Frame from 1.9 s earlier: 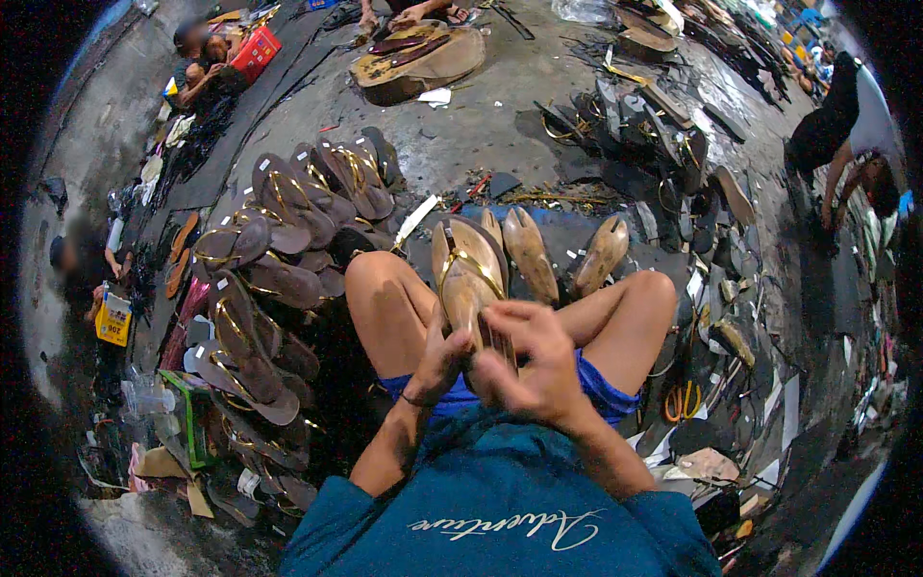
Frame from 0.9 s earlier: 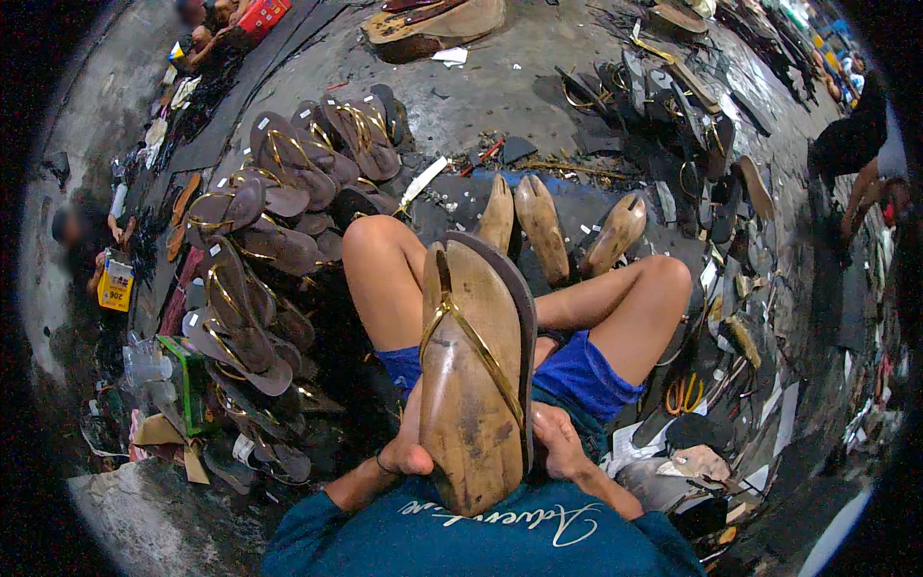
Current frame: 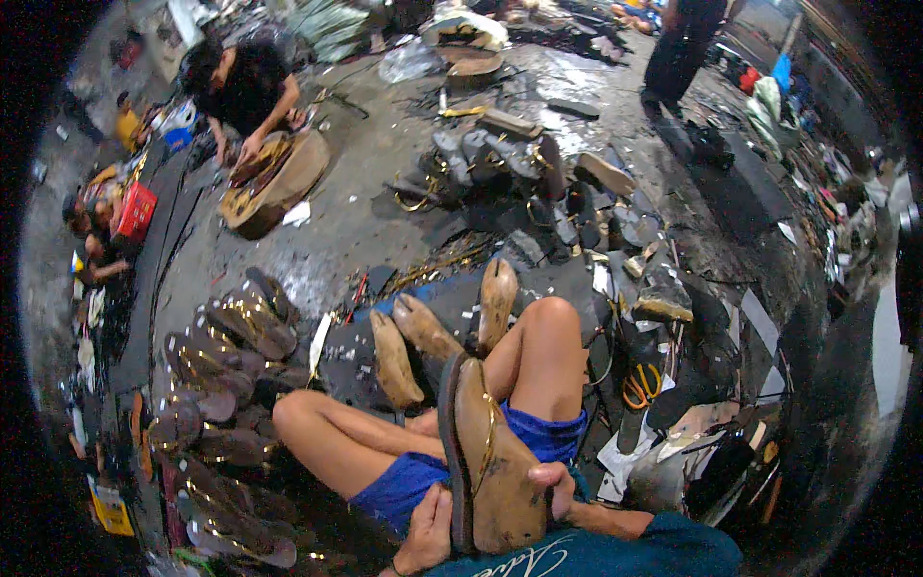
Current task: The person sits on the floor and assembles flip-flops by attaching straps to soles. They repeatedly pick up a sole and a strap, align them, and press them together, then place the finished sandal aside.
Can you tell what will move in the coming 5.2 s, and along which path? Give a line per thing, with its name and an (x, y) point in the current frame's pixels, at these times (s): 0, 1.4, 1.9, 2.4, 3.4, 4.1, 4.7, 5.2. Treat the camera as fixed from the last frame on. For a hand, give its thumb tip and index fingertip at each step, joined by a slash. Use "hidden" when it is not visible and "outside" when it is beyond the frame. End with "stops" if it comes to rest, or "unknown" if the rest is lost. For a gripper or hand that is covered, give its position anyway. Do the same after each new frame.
wooden shoe last: (498, 462) (354, 418) (478, 254) stops
wooden shoe last: (428, 329) (428, 329) (428, 329) (428, 329) (428, 329) (428, 329) (426, 327) (447, 436)
brown flip-flop with gold straps: (461, 450) (314, 393) hidden hidden (229, 493) stops
brown flip-flop with gold straps: hidden hidden hidden (442, 234) (440, 500) (406, 449) (383, 444) (361, 411)
left hand: (445, 501)/(447, 492) (257, 405)/(284, 370) (135, 459)/(132, 447) (365, 327)/(339, 296) (437, 516)/(429, 489) (411, 466)/(413, 439) (379, 440)/(383, 420) (344, 401)/(367, 392)
right hand: (544, 468)/(495, 468) (402, 462)/(394, 403) (497, 253)/(515, 246) (500, 285)/(498, 264) (485, 505)/(447, 480) (480, 308)/(506, 286) (404, 351)/(409, 312) (478, 453)/(468, 425)

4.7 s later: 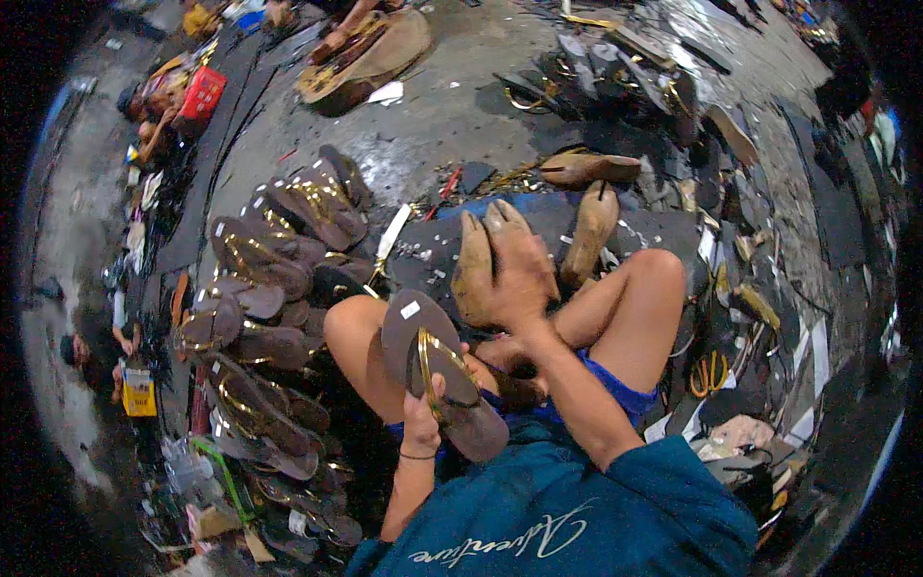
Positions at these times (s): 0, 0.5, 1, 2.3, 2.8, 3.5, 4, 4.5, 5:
wooden shoe last: (515, 245) (521, 386) (444, 362) (484, 445) (537, 387) (590, 433) (565, 399) (542, 371) (524, 313)
brown flip-flop with gold straps: (441, 375) (426, 330) (420, 361) (511, 399) (504, 357) (554, 393) (519, 346) (505, 336) (386, 276)
left hand: (439, 372)/(446, 346) (406, 319)/(434, 309) (400, 365)/(448, 337) (424, 557)/(466, 412) (551, 482)/(471, 371) (509, 474)/(528, 484) (482, 433)/(473, 385) (471, 430)/(470, 391) (343, 272)/(385, 239)
right hand: (484, 267)/(500, 225) (554, 422)/(545, 378) (463, 418)/(474, 366) (547, 463)/(514, 462) (571, 483)/(516, 407) (643, 480)/(576, 416) (502, 428)/(511, 368) (498, 431)/(527, 358) (546, 346)/(549, 306)

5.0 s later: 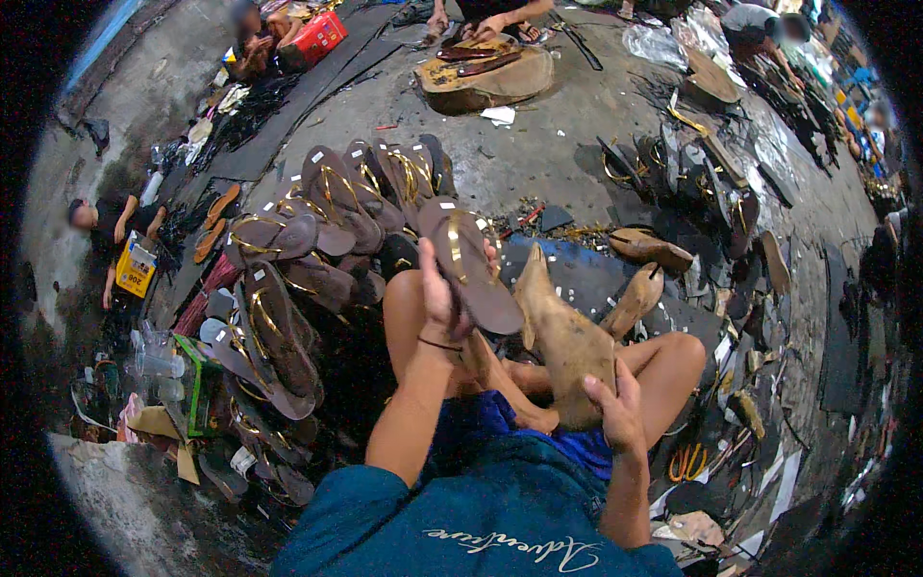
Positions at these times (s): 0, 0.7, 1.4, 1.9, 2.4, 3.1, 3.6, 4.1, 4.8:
wooden shoe last: (531, 281) (531, 281) (531, 281) (531, 281) (531, 281) (526, 282) (560, 385) (476, 378) (502, 342)
wooden shoe last: (565, 346) (593, 294) stops
brown flip-flop with gold straps: (469, 265) (276, 357) (264, 368) (259, 373) stops
brown flip-flop with gold straps: hidden hidden (742, 271) (538, 339) (518, 458) (485, 402) (479, 333) (457, 371) (496, 327)
left hand: (437, 244)/(483, 234) (240, 329)/(213, 306) (525, 289)/(514, 249) (533, 358)/(534, 337) (499, 465)/(512, 437) (486, 410)/(491, 384) (476, 324)/(483, 315) (426, 367)/(472, 358) (515, 343)/(460, 301)
right hand: (583, 375)/(593, 344) (635, 270)/(643, 252) (720, 306)/(729, 302) (553, 368)/(564, 353) (538, 482)/(541, 436) (496, 316)/(522, 277) (591, 428)/(579, 395) (486, 419)/(511, 382) (513, 417)/(546, 363)

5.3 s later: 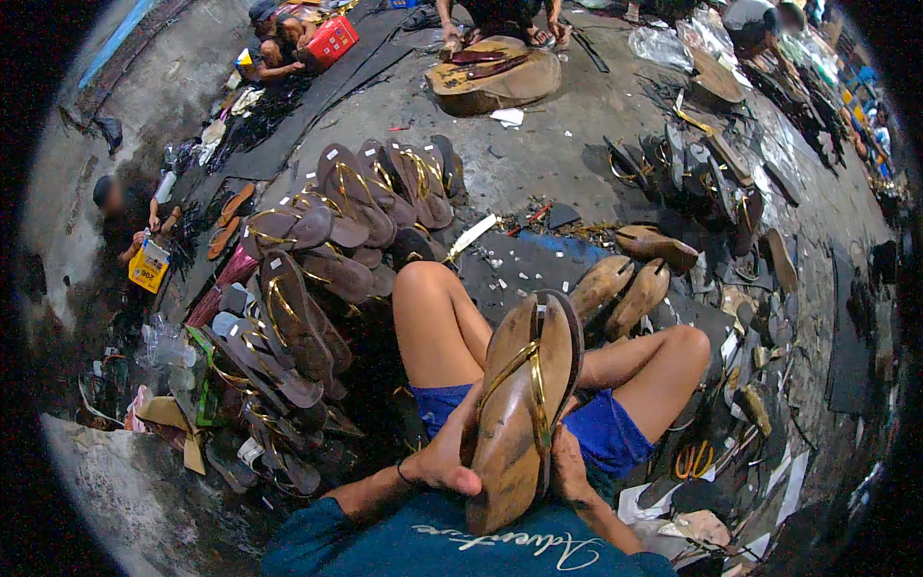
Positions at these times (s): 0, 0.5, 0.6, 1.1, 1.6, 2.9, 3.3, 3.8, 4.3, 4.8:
wooden shoe last: (512, 418) (528, 409) (538, 377) (596, 452) (629, 458) (512, 295) (527, 296) stops
brown flip-flop with gold straps: (541, 389) (540, 383) (509, 351) (570, 434) (609, 419) (242, 362) hidden hidden hidden (285, 371)
brown flip-flop with gold straps: hidden hidden hidden hidden hidden hidden hidden (703, 218) (662, 195) (543, 419)
left hand: (464, 484)/(498, 378) (473, 521)/(503, 360) (528, 505)/(500, 337) (538, 450)/(528, 468) (528, 448)/(542, 450) (192, 362)/(207, 348) (331, 444)/(378, 414) (614, 222)/(613, 217) (603, 241)/(597, 222) (523, 434)/(553, 380)
right hand: (555, 429)/(525, 417) (513, 447)/(509, 447) (551, 402)/(548, 380) (647, 480)/(589, 430) (614, 474)/(607, 416) (516, 317)/(533, 285) (536, 321)/(550, 305) (697, 240)/(708, 226) (664, 261)/(676, 246) (579, 439)/(564, 400)

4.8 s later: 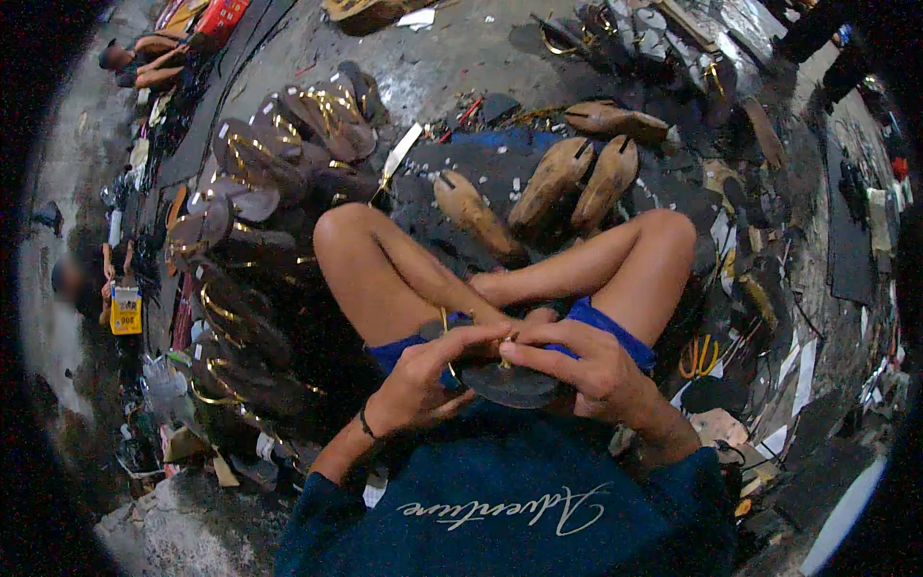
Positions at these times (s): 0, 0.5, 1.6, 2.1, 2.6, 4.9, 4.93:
wooden shoe last: (617, 121) (617, 121) (622, 111) (453, 299) (411, 269) (513, 320) (522, 319)
brown flip-flop with gold straps: (498, 368) (475, 385) (437, 239) (415, 264) (389, 270) (478, 289) (487, 298)
left hand: (483, 385)/(499, 319) (460, 401)/(472, 374) (443, 233)/(457, 216) (384, 267)/(440, 234) (381, 278)/(436, 247) (494, 352)/(450, 288) (487, 347)/(456, 295)
right hand: (548, 382)/(514, 346) (525, 400)/(494, 377) (634, 128)/(644, 122) (485, 345)/(501, 303) (427, 311)/(446, 269) (492, 386)/(503, 311) (500, 387)/(511, 311)

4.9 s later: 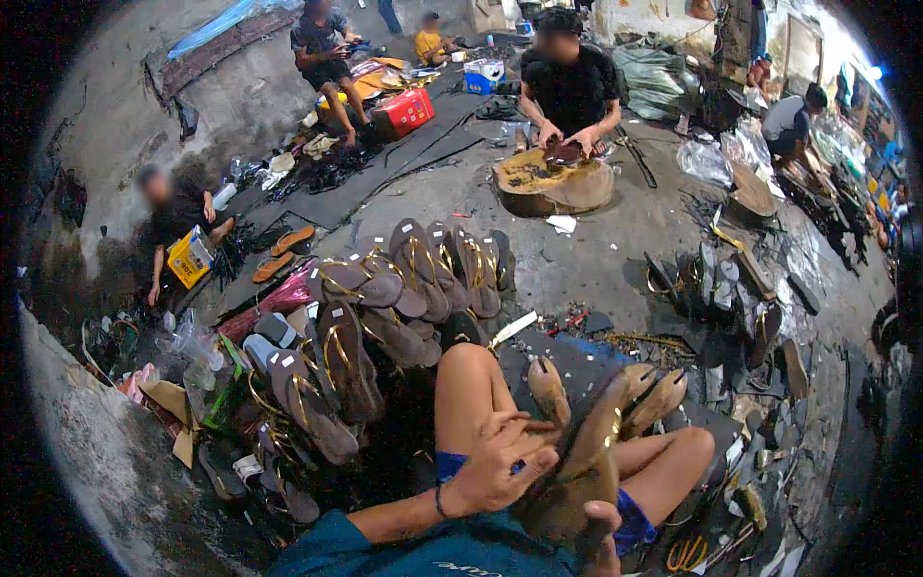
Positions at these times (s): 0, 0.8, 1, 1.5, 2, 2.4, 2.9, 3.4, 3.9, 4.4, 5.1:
wooden shoe last: (584, 459) (614, 516) (598, 483) (581, 449) (553, 364) (573, 352) stops
wooden shoe last: (548, 391) (548, 391) (548, 391) (548, 391) (548, 391) (548, 391) (548, 391) (548, 391) (548, 391) (548, 391) (576, 398)
brown flip-flop with gold straps: (570, 437) (600, 480) (589, 432) (565, 409) (270, 372) (273, 390) (279, 415) stops
brown flip-flop with gold straps: hidden hidden hidden hidden (666, 276) (666, 276) (654, 277) (571, 437) (553, 480) (532, 482) (522, 447)
left hand: (553, 471)/(543, 432) (552, 512)/(568, 501) (537, 488)/(546, 457) (520, 472)/(519, 428) (230, 336)/(241, 331) (392, 352)/(371, 326) (555, 405)/(550, 380) (528, 457)/(545, 413) (519, 493)/(540, 463) (497, 500)/(512, 484) (530, 463)/(541, 436)
right hand: (552, 500)/(575, 454) (589, 510)/(604, 468) (575, 486)/(596, 446) (558, 469)/(578, 432) (545, 397)/(569, 376) (631, 323)/(642, 319) (658, 311)/(664, 300) (569, 480)/(583, 442) (547, 518)/(537, 479) (529, 523)/(527, 498) (580, 414)/(582, 408)

